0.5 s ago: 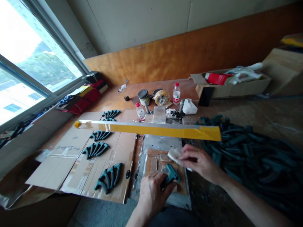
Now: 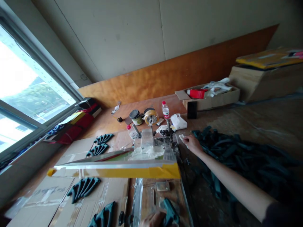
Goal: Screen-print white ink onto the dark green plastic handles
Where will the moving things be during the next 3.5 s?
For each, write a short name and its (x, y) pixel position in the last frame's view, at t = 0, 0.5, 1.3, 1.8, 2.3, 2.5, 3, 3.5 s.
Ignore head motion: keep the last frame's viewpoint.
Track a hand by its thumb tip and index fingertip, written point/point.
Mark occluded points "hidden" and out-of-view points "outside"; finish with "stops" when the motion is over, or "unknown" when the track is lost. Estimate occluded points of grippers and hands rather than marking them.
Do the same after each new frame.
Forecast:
screen printing frame: (125, 164) (125, 164) (125, 164) (125, 164) (136, 222) (136, 221) (143, 211) (146, 209)
small ink squeegee: (147, 137) (147, 137) (147, 137) (147, 137) (147, 137) (147, 137) (155, 185) (149, 206)
small white wiping cloth: (182, 137) (175, 138) hidden hidden hidden hidden hidden hidden
dark green plastic handle: hidden hidden (230, 146) (156, 198) hidden hidden hidden hidden
right hand: (184, 140)/(182, 141) (198, 148)/(192, 143) (225, 147)/(228, 139) (161, 199)/(154, 199) (180, 179)/(179, 175) (162, 173)/(157, 160) (163, 187)/(161, 188) (163, 205)/(157, 206)

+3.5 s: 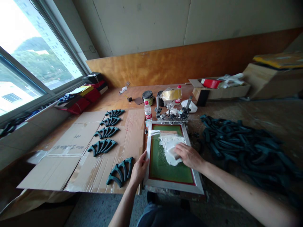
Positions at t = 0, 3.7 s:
screen printing frame: (170, 156) (196, 110)
bunch of dark green handles: (121, 172) (96, 165)
left hand: (148, 159)/(145, 152) (101, 173)/(98, 165)
right hand: (182, 155)/(177, 156) (191, 148)/(184, 143)

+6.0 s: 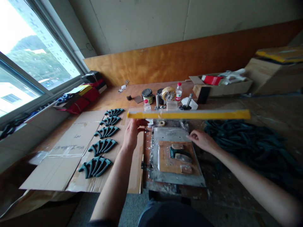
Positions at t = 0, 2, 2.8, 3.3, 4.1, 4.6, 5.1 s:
screen printing frame: (182, 116) (172, 154) (172, 154) (182, 132) (179, 105) (179, 105) (176, 152)
small ink squeegee: (172, 106) (172, 106) (180, 158) (174, 113) stops
dark green plastic handle: hidden hidden hidden (179, 152) (152, 152) (133, 152) (133, 152)
left hand: (131, 114)/(144, 118) (149, 153)/(146, 145) (150, 154)/(147, 147) (135, 123)/(145, 126) unknown
right hand: (188, 135)/(192, 138) (186, 134)/(186, 129) (183, 158)/(178, 159) (193, 126)/(193, 127) (208, 160)/(201, 155) (186, 151)/(181, 148) (196, 142)/(191, 141)

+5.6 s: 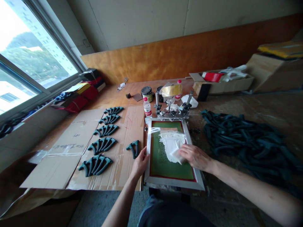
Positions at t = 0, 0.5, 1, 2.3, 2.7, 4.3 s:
screen printing frame: (172, 153) (172, 152) (183, 123) (182, 103) (177, 150) (182, 106)
small ink squeegee: (178, 154) (180, 148) (171, 108) (171, 108) (171, 108) hidden
left hand: (148, 154)/(147, 147) (149, 153)/(146, 147) (131, 116)/(143, 120) (136, 123)/(138, 124) (141, 140)/(146, 141) (133, 112)/(143, 112)
right hand: (185, 152)/(181, 155) (180, 151)/(176, 151) unknown

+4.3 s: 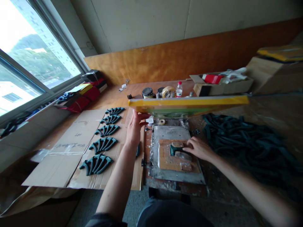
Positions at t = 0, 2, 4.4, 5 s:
dark green plastic handle: (178, 149) (126, 159) (126, 159) (124, 155)
dark green plastic handle: hidden hidden (207, 141) (174, 151)
right hand: (186, 144)/(190, 145) (176, 138)/(173, 136) (207, 145)/(207, 142) (179, 151)/(174, 149)

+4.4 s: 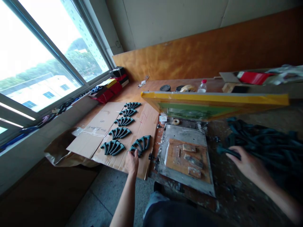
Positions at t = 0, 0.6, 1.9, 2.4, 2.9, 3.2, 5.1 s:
screen printing frame: (201, 104) (201, 104) (201, 104) (194, 128) (185, 147) (181, 154) (193, 102)
small ink squeegee: hidden hidden (191, 108) (191, 108) (187, 135) (190, 160) (190, 101)
dark green plastic handle: (148, 141) (149, 139) (152, 105) stops
dark green plastic handle: (144, 143) (144, 139) (149, 105) stops
dark green plastic handle: (141, 145) (140, 142) (146, 105) stops
dark green plastic handle: (137, 148) (135, 145) (143, 106) stops
dark green plastic handle: (133, 150) (130, 151) (140, 106) stops
dark green plastic handle: (227, 151) (184, 153) hidden (187, 150) hidden hidden (148, 144)
left hand: (138, 149)/(136, 151) (149, 144)/(143, 144) (153, 108)/(152, 105) (150, 109)/(159, 117) unknown
right hand: (226, 155)/(227, 152) (189, 154)/(184, 151) unknown

